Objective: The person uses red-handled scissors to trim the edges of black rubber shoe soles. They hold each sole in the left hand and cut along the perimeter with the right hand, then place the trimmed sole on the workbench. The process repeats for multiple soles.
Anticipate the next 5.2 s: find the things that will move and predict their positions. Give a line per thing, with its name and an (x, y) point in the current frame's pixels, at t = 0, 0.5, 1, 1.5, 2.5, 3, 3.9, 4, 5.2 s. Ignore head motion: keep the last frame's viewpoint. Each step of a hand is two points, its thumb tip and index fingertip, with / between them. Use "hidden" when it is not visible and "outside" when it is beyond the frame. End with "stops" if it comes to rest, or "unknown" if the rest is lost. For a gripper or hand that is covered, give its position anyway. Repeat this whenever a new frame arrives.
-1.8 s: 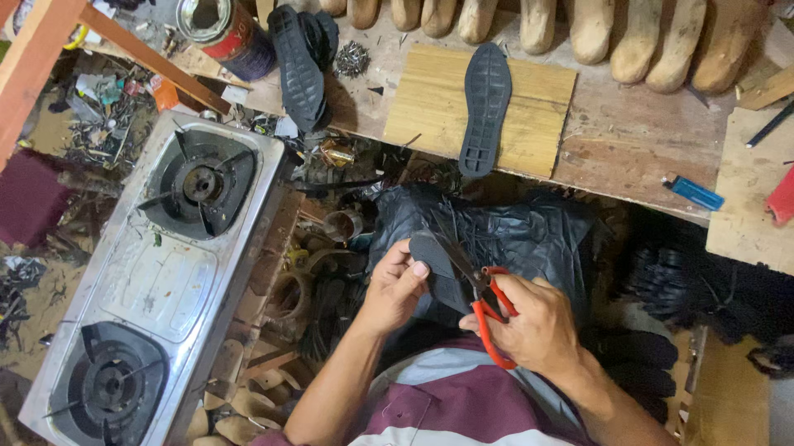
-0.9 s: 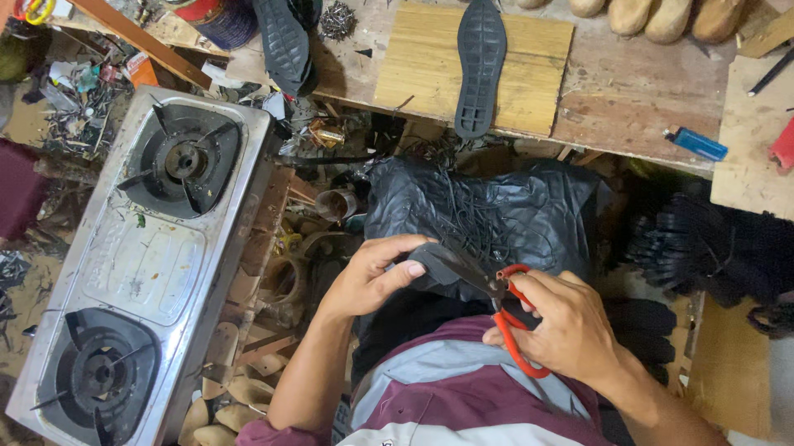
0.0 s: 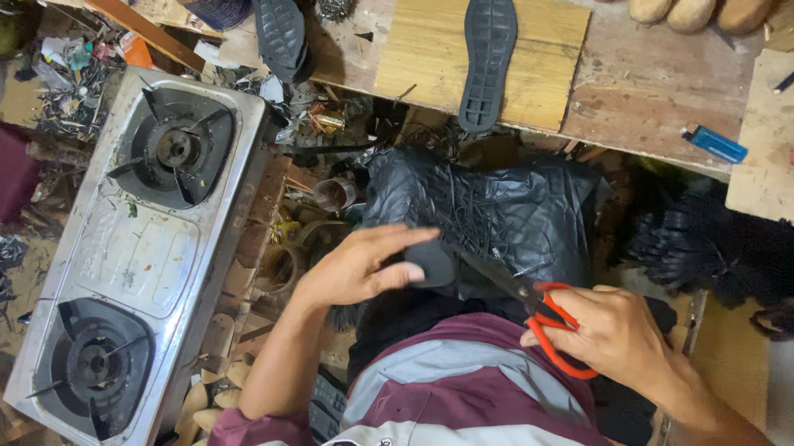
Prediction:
red-handled scissors: (530, 301) (475, 240) (435, 153) (482, 164) (527, 174) (523, 195) (504, 217) (501, 221) (508, 220)
black rubber shoe sole: (431, 264) (425, 246) (397, 209) (395, 144) outside (518, 31) (507, 63) stops
black rubber shoe sole: (279, 24) (279, 24) (279, 24) (279, 24) (279, 24) (279, 24) (279, 24) (279, 24) (381, 77)
left hand: (420, 279)/(435, 232) (403, 204)/(442, 198) (349, 130)/(398, 146) (367, 79)/(359, 27) (524, 19)/(509, 1) (532, 62)/(515, 54) (398, 47)/(378, 23) (369, 40)/(341, 18) (345, 60)/(343, 63)
right hand: (524, 346)/(553, 318) (457, 253)/(476, 239) (421, 188)/(452, 167) (465, 183)/(488, 177) (500, 177)/(525, 166) (495, 193)/(518, 183) (482, 219)/(501, 215) (478, 223)/(498, 217) (488, 230)/(503, 221)

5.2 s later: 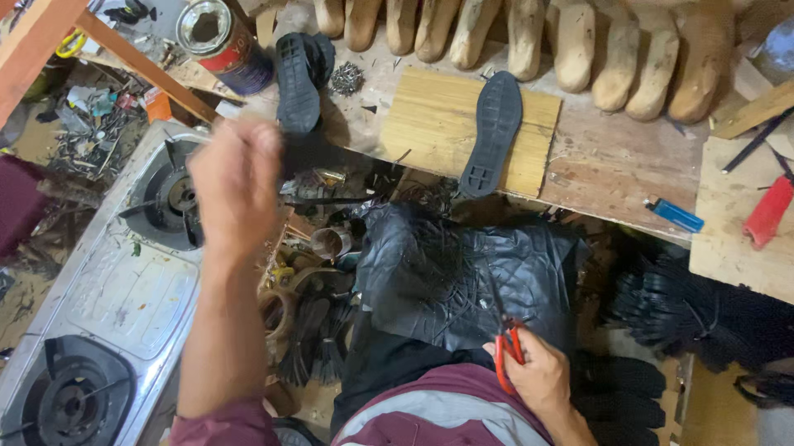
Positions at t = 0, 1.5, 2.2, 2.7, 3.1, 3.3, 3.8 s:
red-handled scissors: (505, 325) (490, 333) (491, 335) (491, 325) (490, 306) (508, 295) (498, 289)
black rubber shoe sole: (304, 155) (420, 259) (433, 267) (446, 264) (451, 262) (456, 256) (446, 260)
left hand: (272, 129)/(272, 132) (430, 281)/(429, 257) (442, 282)/(443, 260) (450, 282)/(451, 260) (454, 276)/(452, 255) (455, 274)/(455, 245) (442, 258)/(442, 235)
right hand: (479, 338)/(499, 326) (479, 363)/(493, 345) (484, 360)/(479, 337) (471, 340)/(473, 330) (481, 313)/(474, 335) (481, 307)/(488, 321) (477, 315)/(499, 283)

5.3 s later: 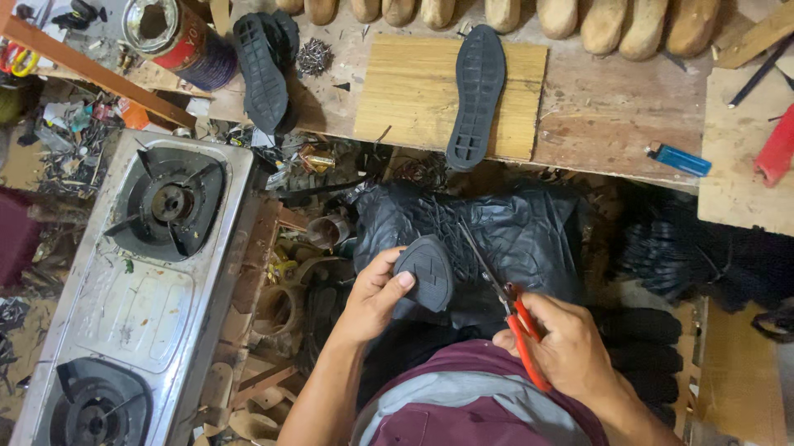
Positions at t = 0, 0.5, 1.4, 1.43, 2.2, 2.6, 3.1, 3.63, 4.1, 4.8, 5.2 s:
red-handled scissors: (509, 300) (489, 306) (513, 332) (515, 331) (497, 320) (519, 330) (519, 335) (511, 343) (518, 351) (586, 328) (597, 334)
black rubber shoe sole: (424, 273) (428, 288) (405, 305) (405, 304) (430, 296) (422, 303) (417, 309) (406, 317) (409, 322) (512, 365) (521, 367)
left hand: (412, 273)/(422, 252) (414, 287)/(424, 266) (390, 301)/(404, 284) (389, 298)/(403, 281) (414, 293)/(419, 276) (403, 301)/(411, 289) (399, 305)/(409, 291) (394, 311)/(407, 301) (397, 319)/(410, 306) (473, 312)/(489, 316) (489, 270)/(499, 265)
right hand: (497, 332)/(511, 314) (470, 349)/(498, 308) (514, 381)/(535, 344) (514, 378)/(535, 342) (482, 369)/(503, 324) (506, 376)/(526, 335) (511, 390)/(532, 347) (511, 398)/(527, 351) (520, 397)/(538, 365) (559, 374)/(553, 356) (568, 380)/(564, 362)

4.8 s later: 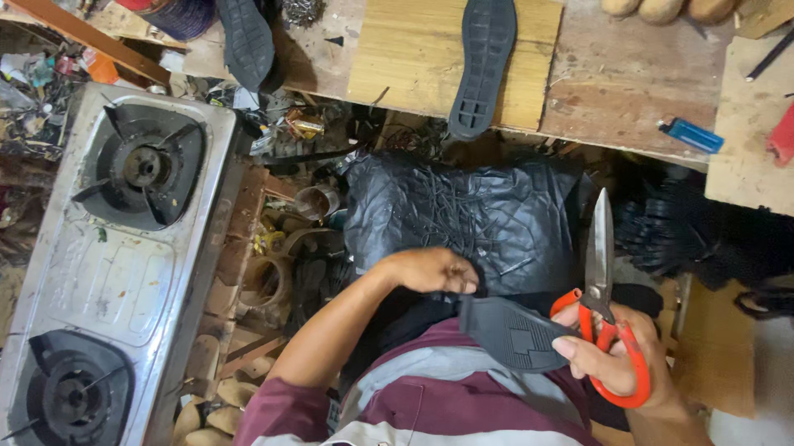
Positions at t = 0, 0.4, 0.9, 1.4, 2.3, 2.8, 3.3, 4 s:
red-handled scissors: (595, 297) (607, 303) (572, 285) (644, 253) (499, 288) (496, 287) (491, 287) (482, 293)
black rubber shoe sole: (515, 334) (525, 337) (510, 324) (528, 274) (391, 213) (389, 221) (386, 225) (378, 226)
left hand: (476, 280)/(492, 284) (498, 235)/(508, 230) (501, 206)/(512, 198) (434, 317)/(455, 335) (397, 231)/(388, 198) (391, 242)/(380, 204) (396, 255)/(389, 212) (388, 243)/(379, 208)
right hand: (565, 344)/(559, 325) (574, 350)/(569, 331) (546, 329)/(543, 312) (581, 304)/(571, 287) (482, 336)/(505, 288) (480, 327)/(500, 304) (482, 316)/(493, 304) (472, 335)/(491, 305)

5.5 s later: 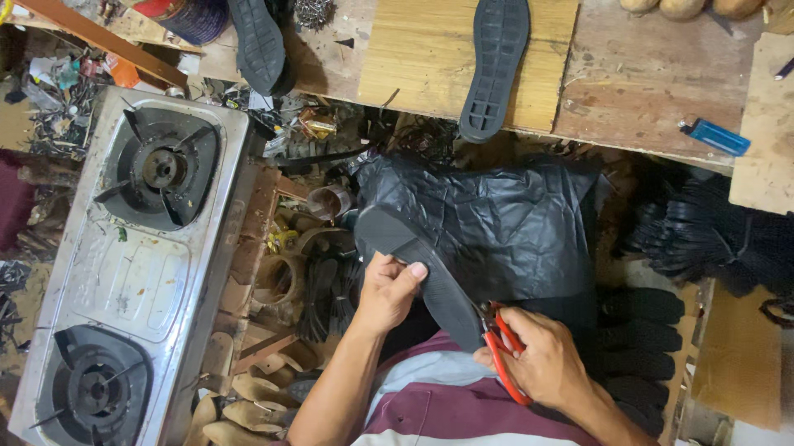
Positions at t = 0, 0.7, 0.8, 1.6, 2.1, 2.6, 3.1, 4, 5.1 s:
red-handled scissors: (488, 318) (482, 311) (480, 310) (490, 309) (482, 272) (509, 310) (509, 304) (550, 299) (521, 285)
black rubber shoe sole: (422, 273) (414, 282) (433, 291) (433, 265) (438, 258) (413, 271) (420, 272) (395, 265) (382, 182)
left hand: (423, 266)/(420, 240) (419, 273)/(424, 241) (431, 278)/(435, 254) (398, 236)/(413, 213) (424, 255)/(431, 232) (407, 279)/(421, 249) (413, 281)/(429, 250) (400, 297)/(398, 205) (397, 224)/(378, 138)
right hand: (477, 355)/(497, 328) (468, 351)/(491, 314) (465, 350)/(487, 311) (475, 335)/(494, 322) (458, 325)/(497, 266) (493, 366)/(528, 327) (492, 364)/(520, 305) (539, 348)/(569, 322) (501, 306)/(520, 300)

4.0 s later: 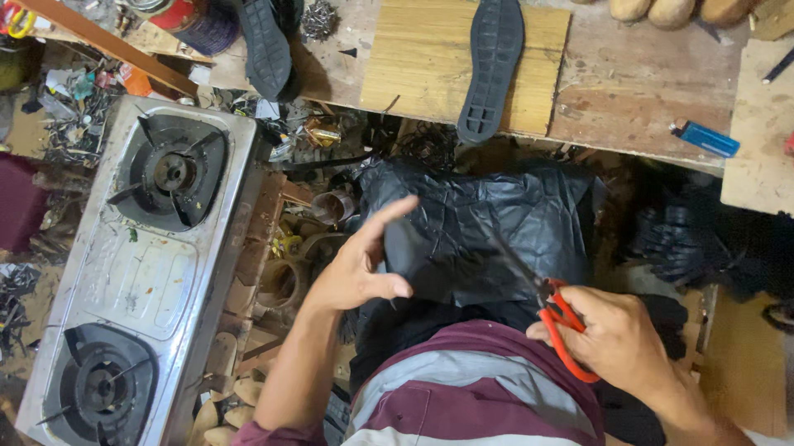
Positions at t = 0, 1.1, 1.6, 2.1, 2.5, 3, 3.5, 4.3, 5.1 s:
red-handled scissors: (543, 292) (518, 281) (556, 279) (504, 299) (504, 304) (537, 292) (534, 296) (520, 277) (497, 244)
black rubber shoe sole: (409, 258) (400, 189) (463, 256) (451, 268) (454, 264) (443, 195) (498, 36) (507, 13) outside
black rubber shoe sole: (264, 42) (264, 42) (264, 42) (264, 42) (264, 42) (264, 42) (264, 42) (264, 42) outside
left hand: (413, 286)/(411, 208) (412, 223)/(396, 153) (451, 214)/(446, 183) (433, 247)/(432, 220) (430, 240)/(433, 215) (421, 200)/(403, 176) (507, 122)/(517, 86) (529, 81)/(505, 73) outside
right hand: (534, 335)/(560, 312) (500, 300)/(518, 295) (531, 301)/(545, 278) (482, 342)/(514, 303) (481, 348)/(517, 316) (511, 314)/(527, 296) (499, 299)/(522, 297) (493, 282)/(513, 277) (459, 240)/(471, 236)

